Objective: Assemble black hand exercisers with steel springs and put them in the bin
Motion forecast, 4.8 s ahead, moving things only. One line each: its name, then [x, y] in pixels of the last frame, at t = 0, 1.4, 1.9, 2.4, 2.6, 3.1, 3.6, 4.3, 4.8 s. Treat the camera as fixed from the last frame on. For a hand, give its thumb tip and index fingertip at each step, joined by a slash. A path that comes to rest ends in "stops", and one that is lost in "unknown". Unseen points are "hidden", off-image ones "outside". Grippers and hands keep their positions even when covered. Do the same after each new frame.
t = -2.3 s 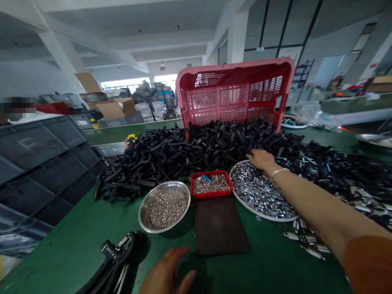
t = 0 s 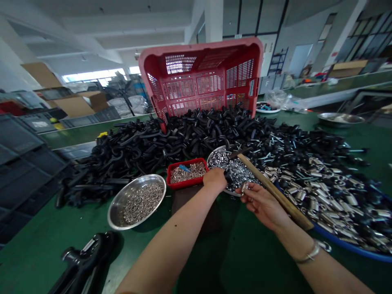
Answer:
black exerciser handle with adjuster slot: [224, 176] [218, 181] [208, 212] [206, 209] [204, 210] [203, 211] [202, 211] [201, 213] [198, 216]
steel spring: [244, 189] [244, 187] [221, 194] [211, 187] [205, 185] [203, 186] [203, 187] [201, 189] [200, 193]
left hand: [225, 179]/[225, 176] [226, 184]/[223, 182] [216, 200]/[212, 197] [212, 201]/[210, 196] [211, 204]/[211, 198] [211, 205]/[213, 200] [210, 205]/[211, 199] [209, 211]/[212, 204] [207, 209]/[211, 204]
right hand: [246, 189]/[245, 186] [245, 188]/[244, 182] [222, 194]/[221, 189] [209, 190]/[212, 180] [204, 189]/[205, 179] [203, 191]/[203, 180] [203, 193]/[202, 181] [202, 193]/[199, 185] [208, 192]/[209, 187]

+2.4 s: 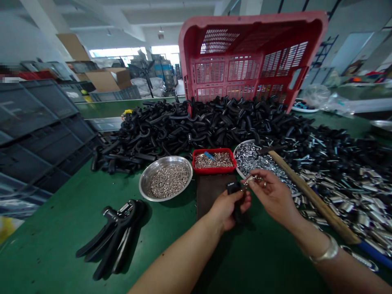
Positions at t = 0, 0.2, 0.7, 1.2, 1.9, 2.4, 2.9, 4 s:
steel spring: [250, 180] [245, 176] [243, 176] [243, 177] [239, 180] [233, 183] [238, 184] [231, 184]
left hand: [244, 193]/[242, 189] [242, 196]/[243, 191] [243, 197]/[245, 193] [242, 197]/[244, 192] [244, 202]/[246, 196] [242, 201]/[245, 196] [242, 205]/[244, 196] [239, 185]/[242, 190]
right hand: [249, 182]/[251, 173] [245, 180]/[244, 170] [243, 182]/[243, 171] [243, 183]/[241, 171] [239, 184]/[236, 175] [243, 184]/[241, 179] [246, 202]/[241, 198] [240, 192]/[238, 186]

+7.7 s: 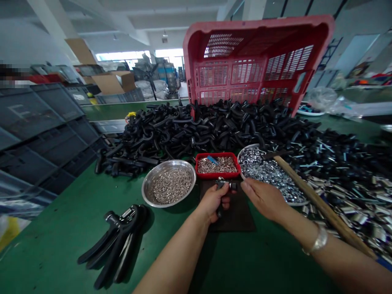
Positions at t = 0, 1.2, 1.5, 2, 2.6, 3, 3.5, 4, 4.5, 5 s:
wooden-handled hammer: [311, 194] [311, 194] [303, 186] [309, 191] [305, 201] [301, 202] [279, 198] [261, 203] [257, 208] [302, 176]
black exerciser handle with adjuster slot: [220, 198] [222, 196] [220, 194] [220, 194] [220, 194] [222, 194] [224, 195] [221, 193] [221, 193] [223, 188]
steel spring: [220, 180] [235, 193] [236, 192] [236, 192] [236, 192] [236, 192] [236, 193] [234, 191] [235, 187] [237, 181]
left hand: [232, 184]/[229, 188] [231, 206]/[221, 183] [212, 169]/[209, 168] [214, 171]/[213, 169] [228, 184]/[228, 184] [227, 182]/[228, 183] [232, 192]/[224, 181] [232, 204]/[219, 187] [233, 205]/[218, 186] [241, 203]/[218, 183]
right hand: [237, 184]/[238, 194] [244, 192]/[246, 189] [294, 189]/[297, 187] [296, 181]/[300, 177] [294, 199]/[290, 186] [291, 201]/[288, 189] [288, 220]/[282, 192] [282, 225]/[270, 199] [275, 227]/[259, 201] [300, 180]/[295, 175]

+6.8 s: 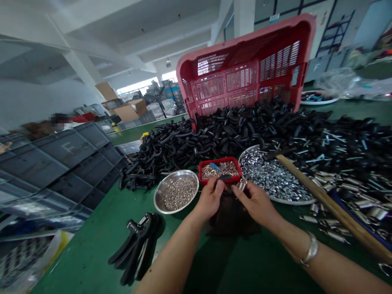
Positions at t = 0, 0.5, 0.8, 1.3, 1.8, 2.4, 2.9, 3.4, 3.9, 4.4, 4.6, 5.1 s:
black exerciser handle with adjuster slot: [240, 204] [239, 208] [239, 211] [244, 216] [243, 219] [231, 207] [231, 208] [228, 211] stops
steel spring: [242, 185] [240, 189] [240, 192] [240, 194] [239, 197] [234, 194] [238, 201] stops
curved black exerciser handle: [223, 179] [223, 189] [225, 192] [231, 197] [230, 197] [225, 192] [230, 195] [222, 198] [227, 198] [231, 196] stops
left hand: [223, 180]/[227, 188] [214, 179]/[224, 190] [220, 184]/[227, 192] [225, 185]/[233, 199] [229, 190]/[233, 197] [245, 217]/[222, 189] [240, 218]/[224, 187] [215, 171]/[213, 170] [224, 191]/[223, 193] [230, 194]/[225, 195] stops
right hand: [234, 188]/[229, 184] [231, 190]/[232, 194] [230, 193]/[233, 198] [230, 195]/[232, 202] [229, 200]/[232, 205] [234, 187]/[236, 194] [230, 170]/[230, 171] [228, 169]/[231, 170] [238, 192]/[240, 194] [240, 193]/[241, 194] [240, 195]/[240, 196] [241, 197]/[238, 196]

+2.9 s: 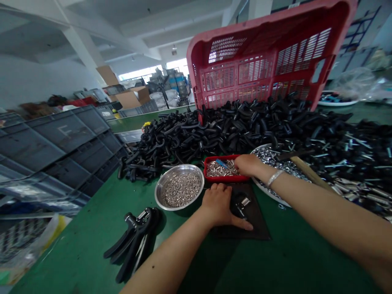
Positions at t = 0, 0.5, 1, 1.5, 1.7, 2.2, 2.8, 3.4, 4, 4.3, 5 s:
wooden-handled hammer: [312, 176] [312, 176] [312, 176] [312, 176] [312, 176] [312, 176] [312, 176] [341, 203] [271, 229] [276, 225] [377, 187]
black exerciser handle with adjuster slot: [238, 209] [234, 213] [234, 213] [236, 214] [236, 214] [236, 214] [235, 215] [236, 213] [236, 213] [237, 213] [238, 217]
curved black exerciser handle: [236, 195] [227, 197] [233, 198] [236, 195] [238, 196] [238, 195] [236, 197] [235, 195] [231, 199] [232, 198] [227, 197]
left hand: [251, 222]/[231, 186] [221, 168]/[219, 167] [233, 191]/[231, 193] [239, 195]/[232, 195] [239, 194]/[233, 195] [238, 197]/[231, 197] [252, 237]/[236, 199] [251, 238]/[233, 190] [249, 237]/[233, 191] [250, 237]/[233, 192] [247, 230]/[234, 200]
right hand: [237, 169]/[238, 169] [237, 167]/[240, 168] [247, 193]/[249, 195] [250, 194]/[250, 195] [249, 197]/[249, 197] [251, 199]/[247, 197] [273, 200]/[263, 190] [317, 182]/[325, 187] [301, 251]/[276, 221] [299, 243]/[280, 211] [341, 175]/[338, 166]

